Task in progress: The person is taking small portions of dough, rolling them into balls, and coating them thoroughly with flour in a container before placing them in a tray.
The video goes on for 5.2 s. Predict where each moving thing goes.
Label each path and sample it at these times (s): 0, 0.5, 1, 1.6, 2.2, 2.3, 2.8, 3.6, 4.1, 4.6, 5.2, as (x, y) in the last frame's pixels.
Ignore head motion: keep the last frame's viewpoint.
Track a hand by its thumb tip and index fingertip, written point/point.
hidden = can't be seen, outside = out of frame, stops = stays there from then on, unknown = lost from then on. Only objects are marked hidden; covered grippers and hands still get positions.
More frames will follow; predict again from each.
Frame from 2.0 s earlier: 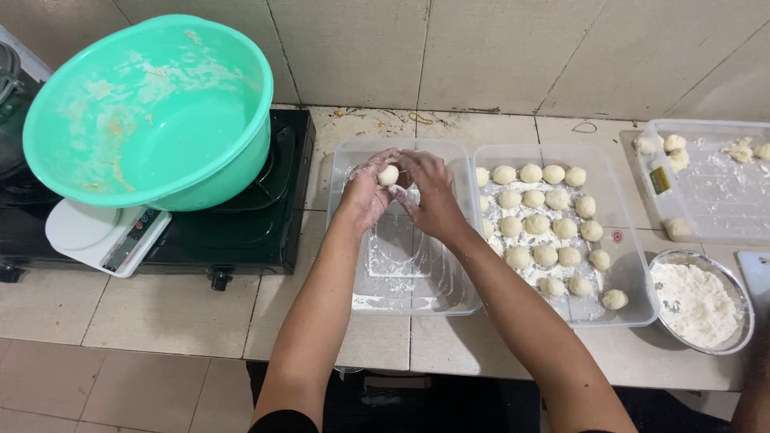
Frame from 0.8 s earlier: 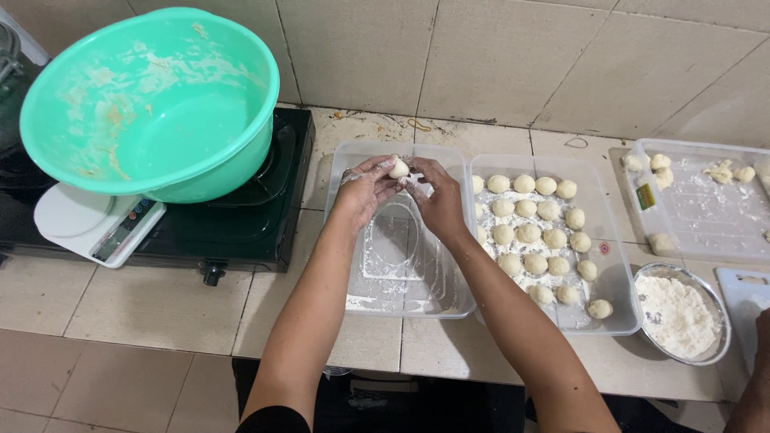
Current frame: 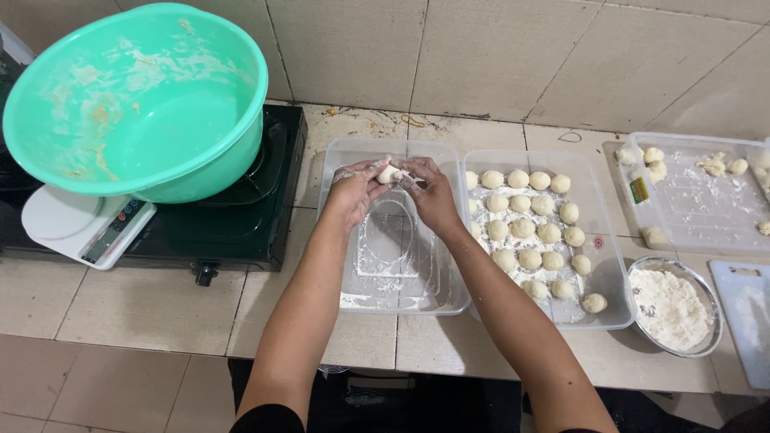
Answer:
smooth round dough ball: (389, 174) (389, 189) (378, 185) (374, 183) (380, 194) (383, 192) (376, 182) (397, 178) (391, 178) (398, 181) (391, 177)
left hand: (388, 160)/(386, 161) (393, 169)/(400, 180) (385, 162)/(389, 173) (376, 160)/(388, 160) (382, 154)/(393, 171) (391, 159)/(377, 170) (355, 142)/(382, 153) (402, 168)/(406, 178) (398, 163)/(400, 166) (399, 165)/(406, 174) (393, 164)/(397, 166)
right hand: (396, 176)/(395, 160) (398, 181)/(394, 175) (408, 166)/(403, 165) (389, 183)/(390, 166) (375, 206)/(377, 189) (376, 206)/(383, 191) (384, 188)/(383, 168) (406, 172)/(407, 163) (399, 176)/(408, 161) (402, 176)/(406, 165) (403, 175)/(404, 167)

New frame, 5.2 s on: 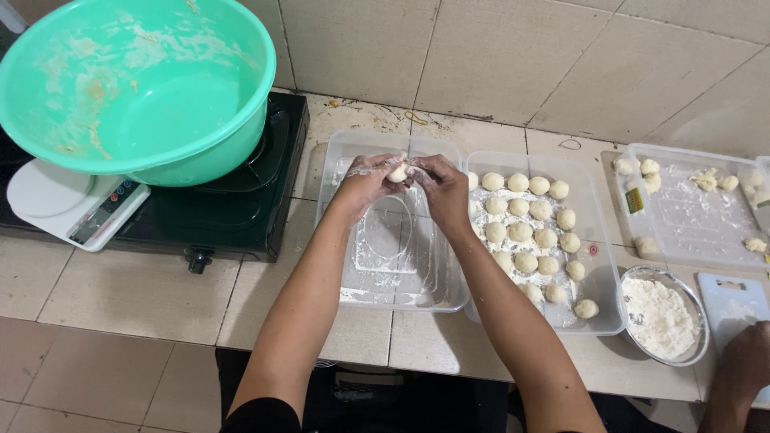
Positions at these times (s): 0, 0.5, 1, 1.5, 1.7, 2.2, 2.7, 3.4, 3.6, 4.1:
smooth round dough ball: (397, 172) (395, 195) (397, 178) (397, 185) (396, 181) (388, 168) (397, 171) (394, 174) (396, 173) (404, 173)
left hand: (399, 159)/(403, 162) (393, 193)/(399, 194) (394, 161)/(397, 166) (403, 167)/(410, 173) (405, 167)/(408, 171) (383, 153)/(395, 162) (403, 155)/(410, 168) (394, 156)/(400, 167) (398, 155)/(406, 166) (401, 163)/(406, 185)
right hand: (409, 171)/(411, 162) (401, 202)/(408, 185) (404, 177)/(406, 164) (406, 177)/(410, 171) (408, 174)/(407, 166) (395, 184)/(397, 163) (405, 167)/(417, 146) (396, 186)/(404, 166) (393, 186)/(406, 163) (405, 184)/(406, 157)

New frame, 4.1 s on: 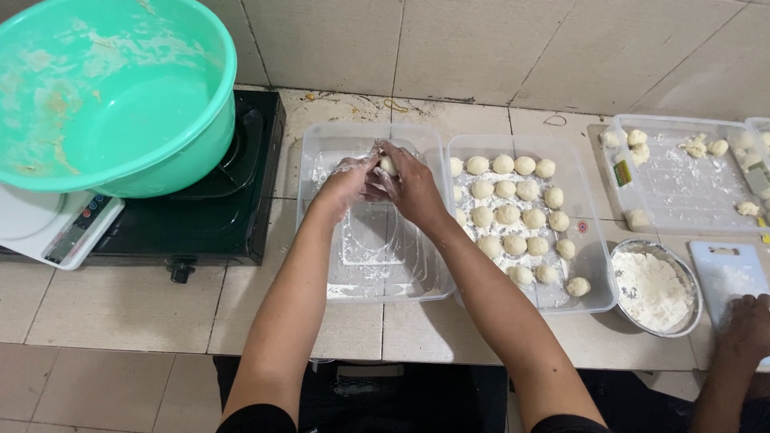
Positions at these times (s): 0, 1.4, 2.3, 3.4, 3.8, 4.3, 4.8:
smooth round dough ball: (387, 164) (533, 225) (551, 263) (565, 260) (567, 271) stops
lumpy clump of dough: (638, 146) (638, 146) (638, 146) (638, 146) (638, 146) (676, 107) (670, 121)
left hand: (378, 154)/(387, 177) (358, 205)/(363, 188) (358, 206)/(364, 186) (360, 207)/(365, 184) (372, 214)/(377, 176) (375, 237)/(375, 187) (377, 226)/(379, 179)
right hand: (384, 175)/(383, 147) (523, 222)/(528, 238) (546, 271)/(545, 261) (574, 269)/(561, 258) (675, 171)/(683, 167) (661, 146)/(661, 123) (649, 156)/(660, 142)

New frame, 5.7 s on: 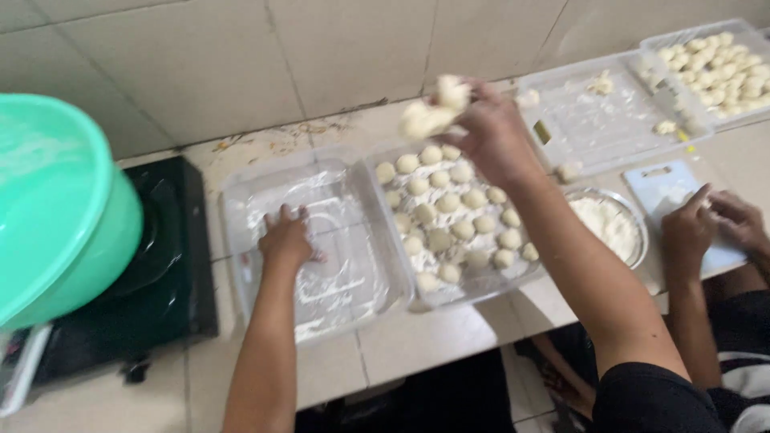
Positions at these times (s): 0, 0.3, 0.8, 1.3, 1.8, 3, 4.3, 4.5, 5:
lumpy clump of dough: (433, 109) (251, 322) (251, 322) (251, 322) (251, 322) (256, 259) (272, 235) (273, 230) (293, 223)
left hand: (317, 255)/(305, 210) (310, 246)/(314, 218) (265, 254)/(271, 242) (289, 256)/(275, 238) (285, 242)/(283, 230) (285, 246)/(294, 232) (289, 218)/(300, 212) (287, 218)/(296, 220) (279, 213)/(285, 222)
right hand: (453, 112)/(448, 79) (368, 179)/(356, 157) (539, 222)/(547, 218) (539, 241)/(538, 230) (574, 199)/(576, 210) (314, 251)/(292, 225) (299, 206)/(296, 208) (307, 193)/(305, 194) (311, 207)/(306, 188)

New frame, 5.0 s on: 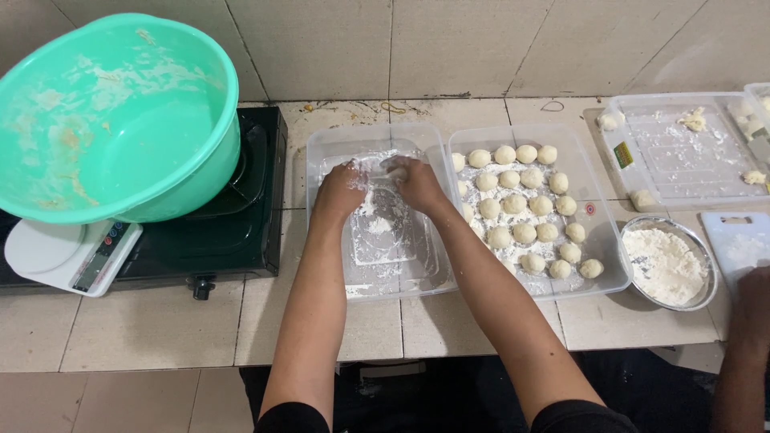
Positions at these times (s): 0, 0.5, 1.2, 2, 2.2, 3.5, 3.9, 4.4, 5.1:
lumpy clump of dough: (396, 176) (389, 188) (371, 215) (370, 210) (362, 222) (382, 172) (384, 163) (390, 164) (386, 170)
left hand: (361, 180)/(364, 190) (355, 181)/(357, 183) (353, 182)/(357, 184) (354, 184)/(356, 188) (351, 191)/(354, 190) (371, 166)/(382, 168) (375, 155)/(382, 161) (382, 155)/(384, 170) (389, 166)/(394, 168)
right hand: (390, 180)/(389, 162) (386, 189)/(385, 184) (376, 224)/(370, 208) (377, 230)/(371, 219) (371, 234)/(369, 236) (395, 173)/(386, 161) (395, 161)/(394, 147) (392, 170)/(385, 161) (379, 186)/(381, 155)

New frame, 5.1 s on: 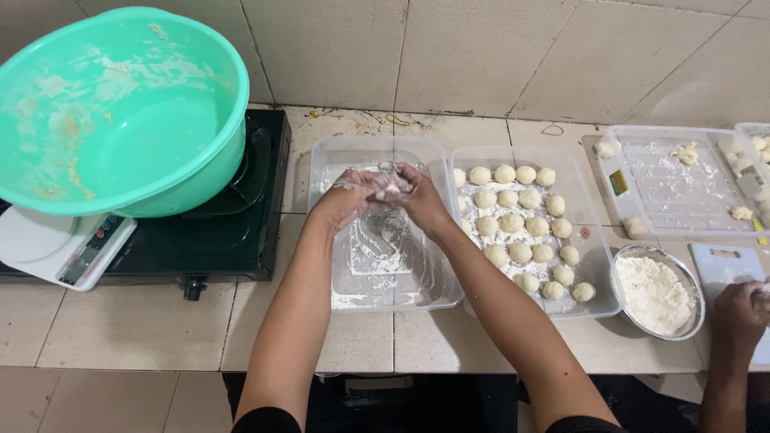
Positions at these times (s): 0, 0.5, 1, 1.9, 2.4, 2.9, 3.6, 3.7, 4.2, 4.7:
lumpy clump of dough: (387, 185) (372, 187) (381, 180) (392, 181) (398, 190) (385, 179) (385, 179) (388, 182) (385, 178) (380, 193)
left hand: (391, 181)/(396, 183) (367, 170)/(376, 175) (377, 166)/(385, 171) (390, 173)/(396, 181) (393, 190)/(396, 188) (374, 167)/(385, 171) (373, 164)/(383, 178) (378, 181)/(381, 190) (376, 167)/(386, 178) (375, 175)/(385, 181)
right hand: (380, 201)/(383, 169) (384, 190)/(382, 180) (389, 182)/(386, 175) (395, 184)/(398, 172) (384, 202)/(399, 181) (387, 187)/(391, 171) (396, 183)/(392, 177) (398, 184)/(394, 179) (394, 183)/(391, 170) (381, 194)/(385, 187)

